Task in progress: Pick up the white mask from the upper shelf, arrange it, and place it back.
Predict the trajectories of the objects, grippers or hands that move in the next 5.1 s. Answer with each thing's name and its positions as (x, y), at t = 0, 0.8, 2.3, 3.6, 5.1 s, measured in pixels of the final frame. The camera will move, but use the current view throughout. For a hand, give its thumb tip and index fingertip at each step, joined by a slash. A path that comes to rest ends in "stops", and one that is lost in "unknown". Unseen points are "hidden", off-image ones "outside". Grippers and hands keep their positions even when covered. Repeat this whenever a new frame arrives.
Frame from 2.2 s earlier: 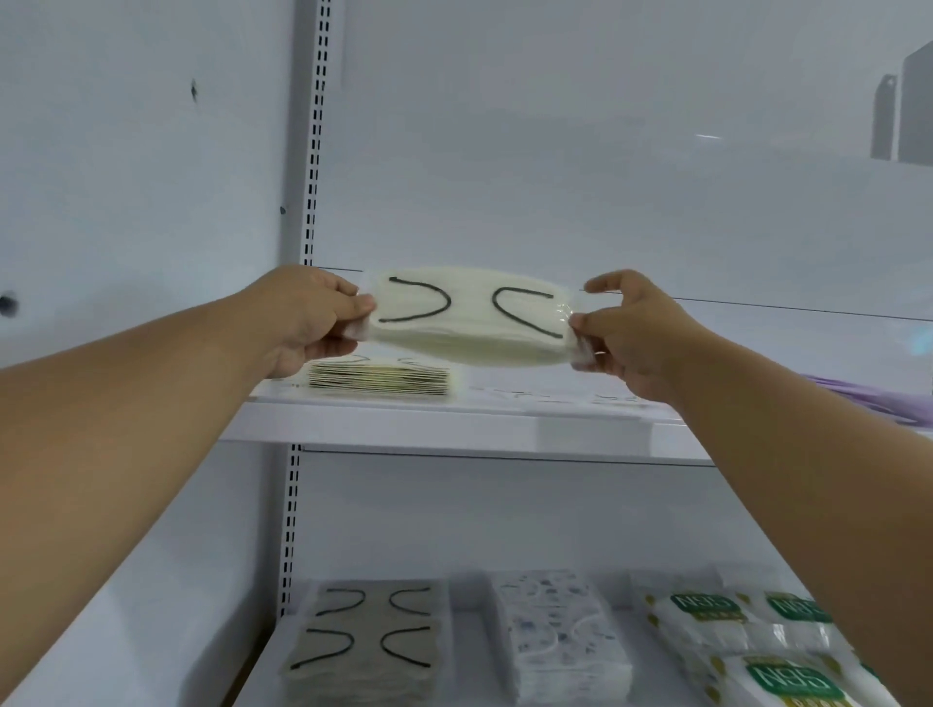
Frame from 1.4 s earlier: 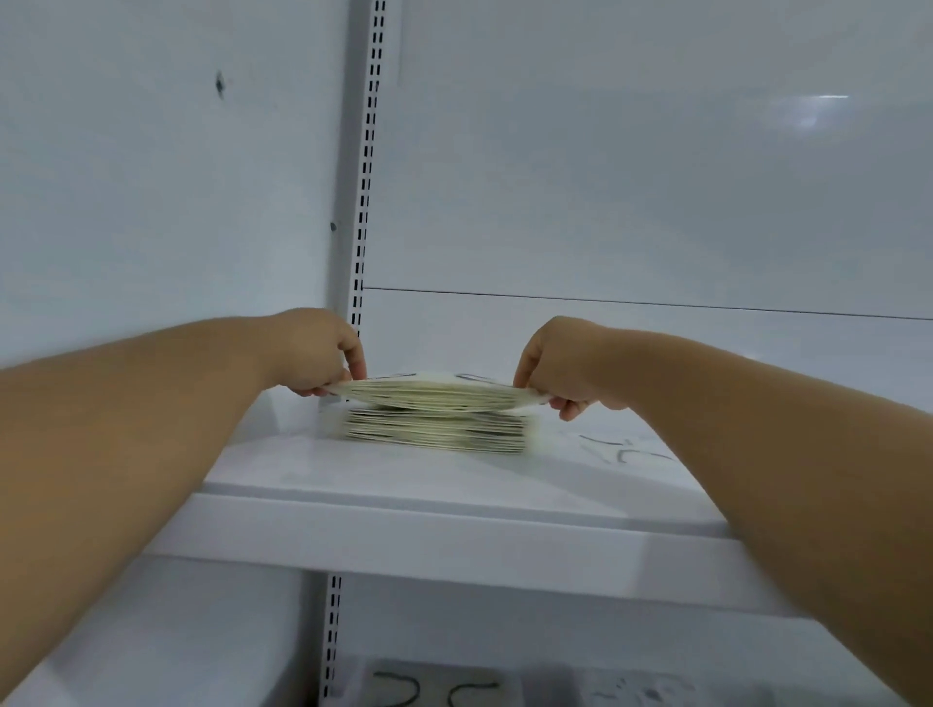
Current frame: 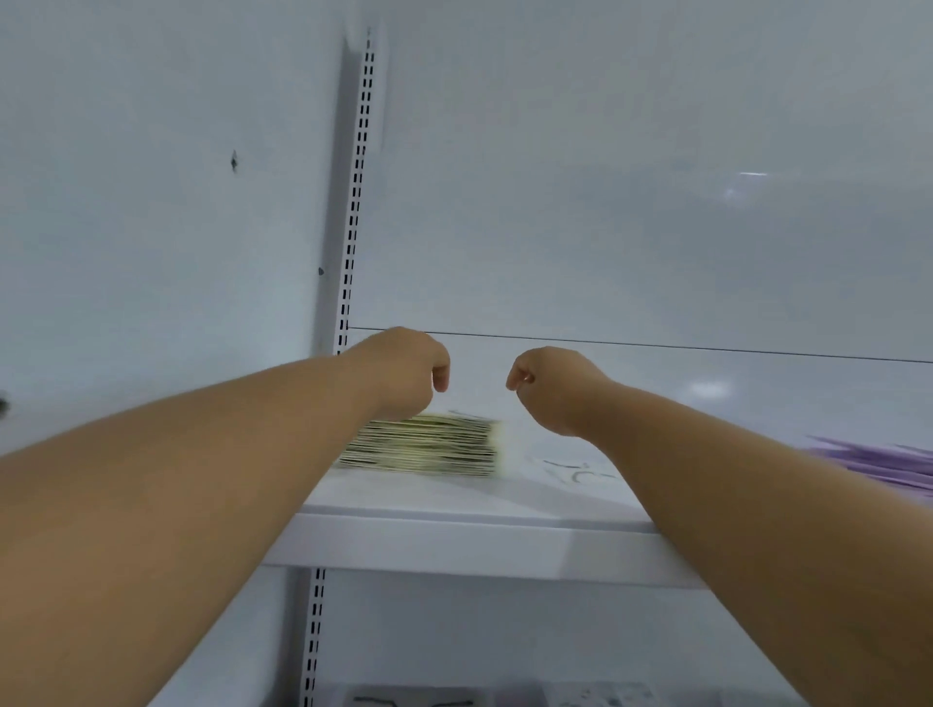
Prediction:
single white mask with black loops: (576, 471) (661, 481) (670, 364) (439, 361) (416, 402)
left hand: (407, 373)/(441, 389) (642, 474)/(586, 467) (594, 361)/(598, 353) (368, 364)/(379, 368) (349, 384)/(331, 388)
right hand: (538, 381)/(510, 391) (675, 473)/(714, 493) (673, 426)/(659, 422) (502, 354)/(503, 346) (483, 393)/(494, 393)

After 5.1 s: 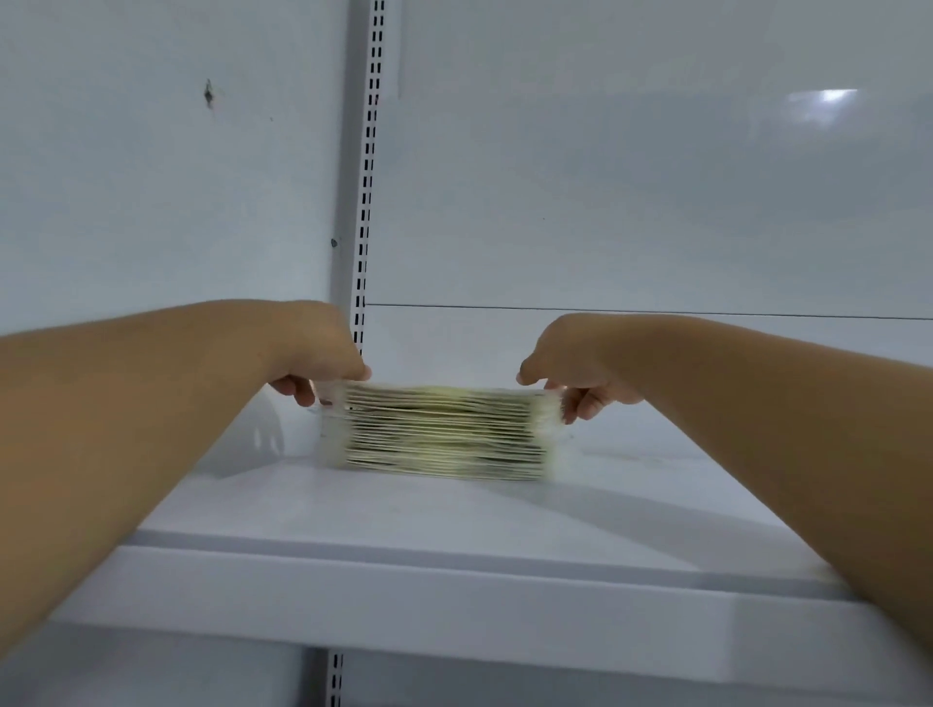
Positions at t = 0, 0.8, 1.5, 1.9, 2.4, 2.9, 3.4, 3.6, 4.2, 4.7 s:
small bundle of wrapped white masks: (442, 402) (460, 323) (442, 362) (444, 403) (451, 403) hidden hidden hidden hidden hidden
left hand: (362, 368)/(341, 373) (358, 279)/(380, 264) (422, 347)/(393, 358) (428, 398)/(411, 398) (421, 409)/(422, 390) (424, 420)/(428, 409) (444, 428)/(431, 432) (437, 433)/(434, 427) (420, 412)/(434, 398) (419, 406)/(432, 398)
right hand: (525, 375)/(538, 376) (473, 310)/(511, 342) (515, 337)/(513, 352) (471, 401)/(492, 406) (493, 402)/(502, 400) (459, 429)/(491, 432) (432, 430)/(472, 430) (444, 412)/(481, 425) (491, 403)/(496, 408) (477, 401)/(494, 392)

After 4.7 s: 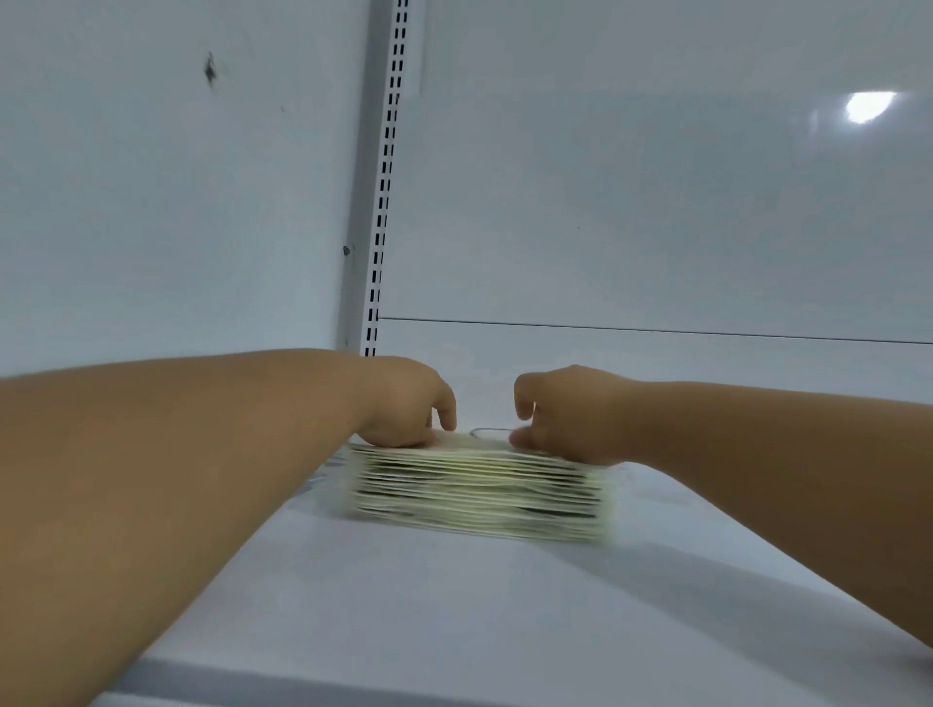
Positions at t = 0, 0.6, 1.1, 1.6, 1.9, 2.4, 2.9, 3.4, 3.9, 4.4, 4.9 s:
left hand: (439, 436)/(452, 426) (443, 437)/(444, 424) (423, 364)/(417, 391) (475, 440)/(462, 444) (475, 438)/(464, 452) (431, 434)/(398, 445) (406, 394)/(365, 395) (409, 376)/(387, 412) (405, 398)/(383, 447) (395, 407)/(368, 440) (463, 392)/(423, 398)
right hand: (507, 433)/(526, 422) (521, 433)/(536, 443) (522, 380)/(537, 372) (474, 445)/(536, 456) (484, 446)/(514, 460) (488, 476)/(491, 449) (502, 428)/(542, 414) (557, 393)/(564, 428) (587, 347)/(589, 409) (586, 364)/(589, 419) (531, 389)/(559, 407)

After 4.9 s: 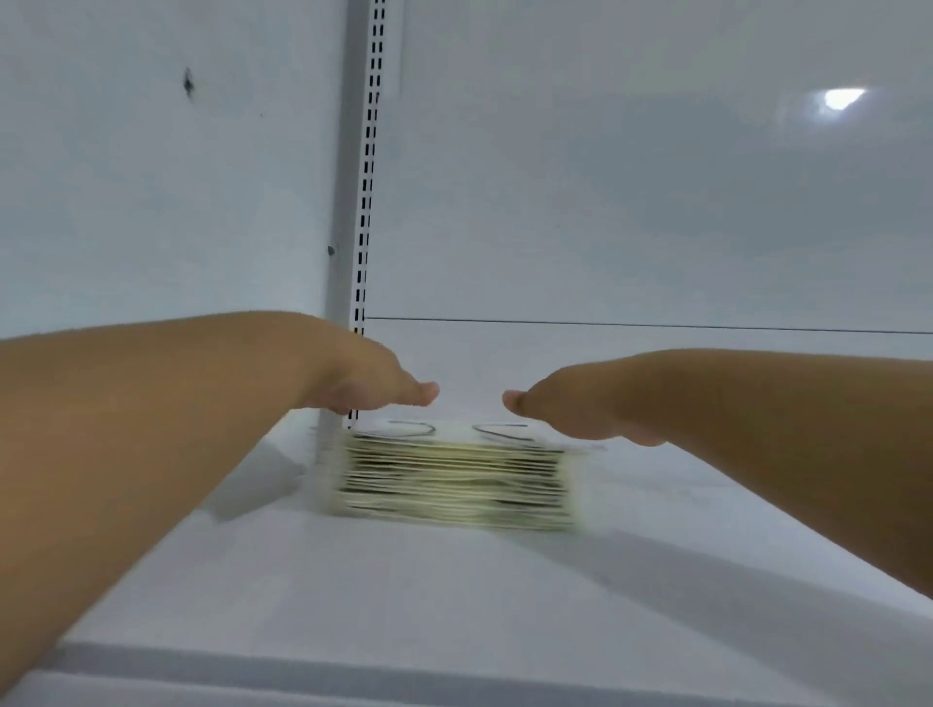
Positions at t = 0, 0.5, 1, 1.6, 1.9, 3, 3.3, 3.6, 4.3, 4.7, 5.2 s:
thick stack of wrapped white masks: (455, 480) (458, 483) (454, 478) (453, 460) (456, 459) (466, 474) (474, 480) (471, 478) (461, 468) (454, 452) (456, 484)
left hand: (447, 391)/(410, 396) (465, 402)/(437, 414) (348, 430)/(324, 470) (329, 481)/(340, 467) (314, 494)/(325, 480) (339, 490)/(382, 447) (372, 499)/(381, 446) (318, 442)/(334, 421) (288, 476)/(296, 473) (283, 425)/(324, 410) (310, 443)/(354, 451)
right hand: (511, 386)/(539, 401) (482, 422)/(502, 445) (518, 453)/(563, 476) (542, 500)/(550, 484) (559, 495)/(538, 454) (584, 470)/(539, 427) (572, 458)/(561, 412) (615, 469)/(568, 438) (600, 490)/(601, 476) (596, 438)/(577, 420) (587, 470)/(559, 474)

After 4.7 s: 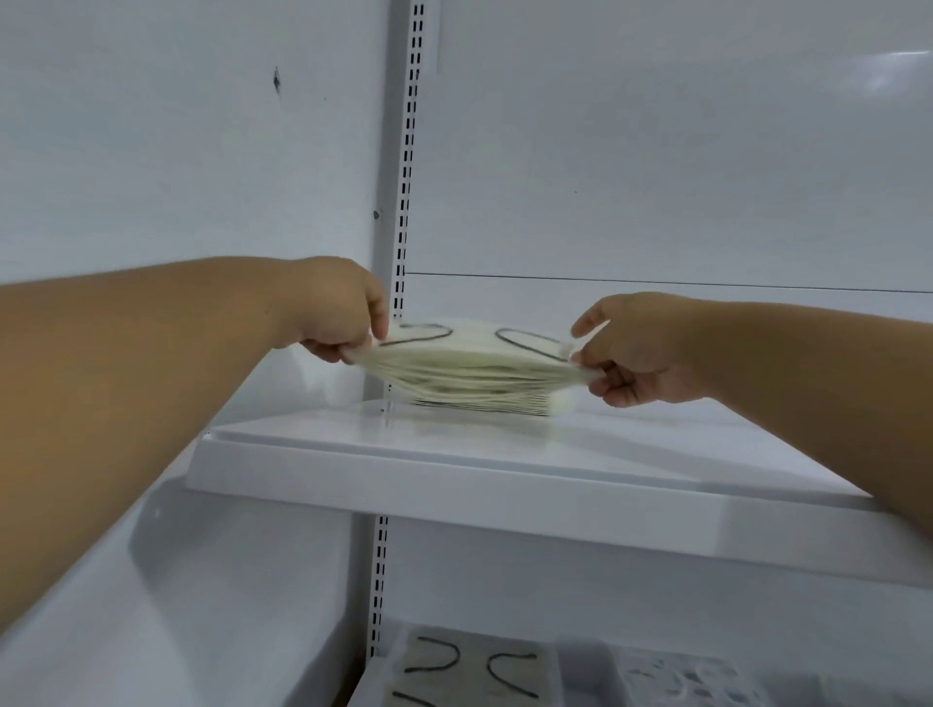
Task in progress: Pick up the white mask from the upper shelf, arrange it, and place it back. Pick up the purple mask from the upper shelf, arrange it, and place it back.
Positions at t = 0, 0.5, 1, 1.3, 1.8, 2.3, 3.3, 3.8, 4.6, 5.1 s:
thick stack of wrapped white masks: (474, 361) (478, 396) stops
left hand: (350, 344)/(379, 336) (366, 363)/(399, 372) (443, 310)/(459, 318) (483, 337)/(477, 340) (476, 334)/(466, 342) (467, 360)/(445, 378) (456, 335)/(464, 337) (465, 337)/(482, 343) outside outside
right hand: (585, 362)/(572, 348) (580, 391)/(557, 393) (535, 316)/(536, 326) (473, 370)/(478, 387) (491, 320)/(515, 333) (471, 346)/(493, 370) (500, 326)/(517, 330) unknown

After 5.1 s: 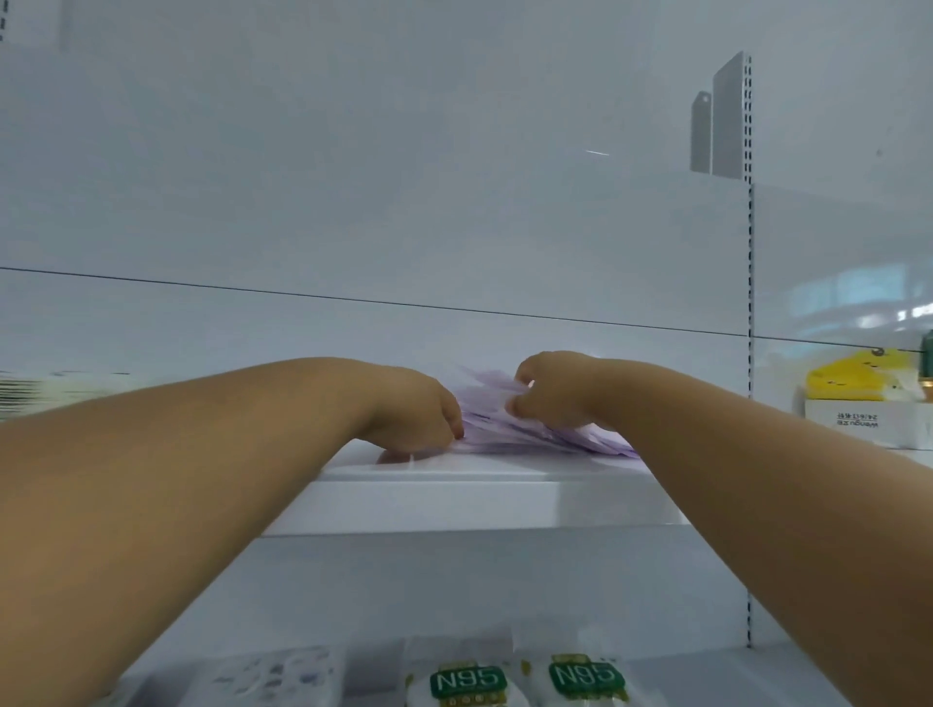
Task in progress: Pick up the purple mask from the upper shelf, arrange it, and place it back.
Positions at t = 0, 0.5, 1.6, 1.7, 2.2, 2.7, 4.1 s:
bunch of wrapped purple masks: (503, 415) (485, 371) (441, 377) (434, 373) (386, 374) (333, 298) (327, 308)
left hand: (443, 433)/(461, 442) (440, 301)/(460, 380) (436, 369)/(439, 378) (424, 366)/(425, 372) (367, 374)/(369, 372) (309, 290)/(299, 264) (280, 279)/(297, 294)
right hand: (513, 404)/(525, 397) (506, 342)/(517, 365) (479, 304)/(453, 342) (471, 316)/(450, 345) (452, 389)/(470, 415) (454, 412)/(461, 358) (378, 302)/(420, 265)

